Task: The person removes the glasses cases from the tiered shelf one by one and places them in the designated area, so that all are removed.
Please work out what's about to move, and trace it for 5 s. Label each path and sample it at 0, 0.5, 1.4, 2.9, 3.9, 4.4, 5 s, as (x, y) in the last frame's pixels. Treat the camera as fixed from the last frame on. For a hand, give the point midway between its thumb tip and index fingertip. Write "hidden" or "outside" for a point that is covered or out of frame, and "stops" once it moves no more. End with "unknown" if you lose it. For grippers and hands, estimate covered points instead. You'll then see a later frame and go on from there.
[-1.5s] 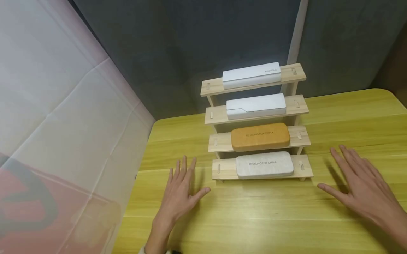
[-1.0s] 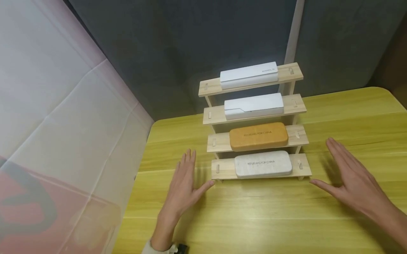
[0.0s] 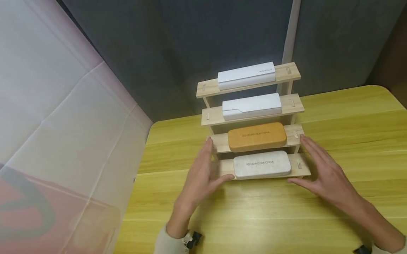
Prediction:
off-white rounded glasses case: (262, 164) (262, 164) (262, 164) (262, 165) (261, 166) (259, 168) (240, 158)
left hand: (213, 157) (222, 165) (226, 166) (233, 165) (234, 167) (231, 169) (210, 160)

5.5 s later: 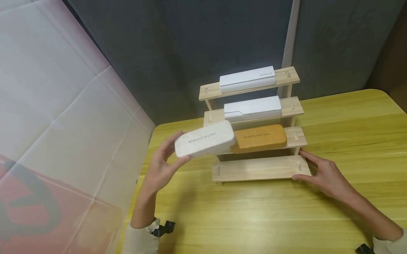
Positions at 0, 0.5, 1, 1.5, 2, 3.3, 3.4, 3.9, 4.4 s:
off-white rounded glasses case: (205, 140) (183, 131) (174, 128) (175, 128) (183, 133) stops
left hand: (178, 145) (160, 138) (152, 133) (156, 133) (166, 138) (161, 135) (161, 133) (157, 123) (159, 116)

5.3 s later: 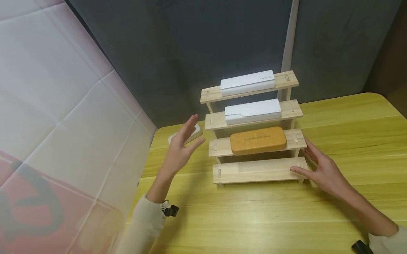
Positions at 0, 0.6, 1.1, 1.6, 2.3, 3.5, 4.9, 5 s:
left hand: (191, 127) (212, 144) (218, 148) (222, 148) (227, 144) stops
right hand: (288, 151) (286, 144) (285, 142) (283, 139) stops

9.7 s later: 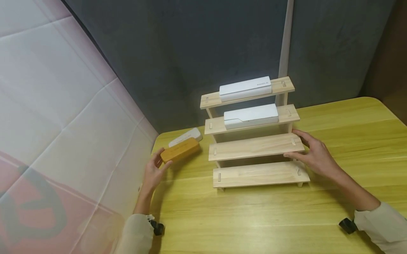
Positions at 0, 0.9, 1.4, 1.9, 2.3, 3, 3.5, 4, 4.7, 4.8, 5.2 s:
orange glasses case: (180, 152) (187, 152) (186, 152) (187, 151) (186, 149) stops
left hand: (160, 154) (166, 156) (166, 155) (165, 153) (164, 151) (164, 148) (164, 149) (164, 148) (163, 136) (163, 133) (171, 122)

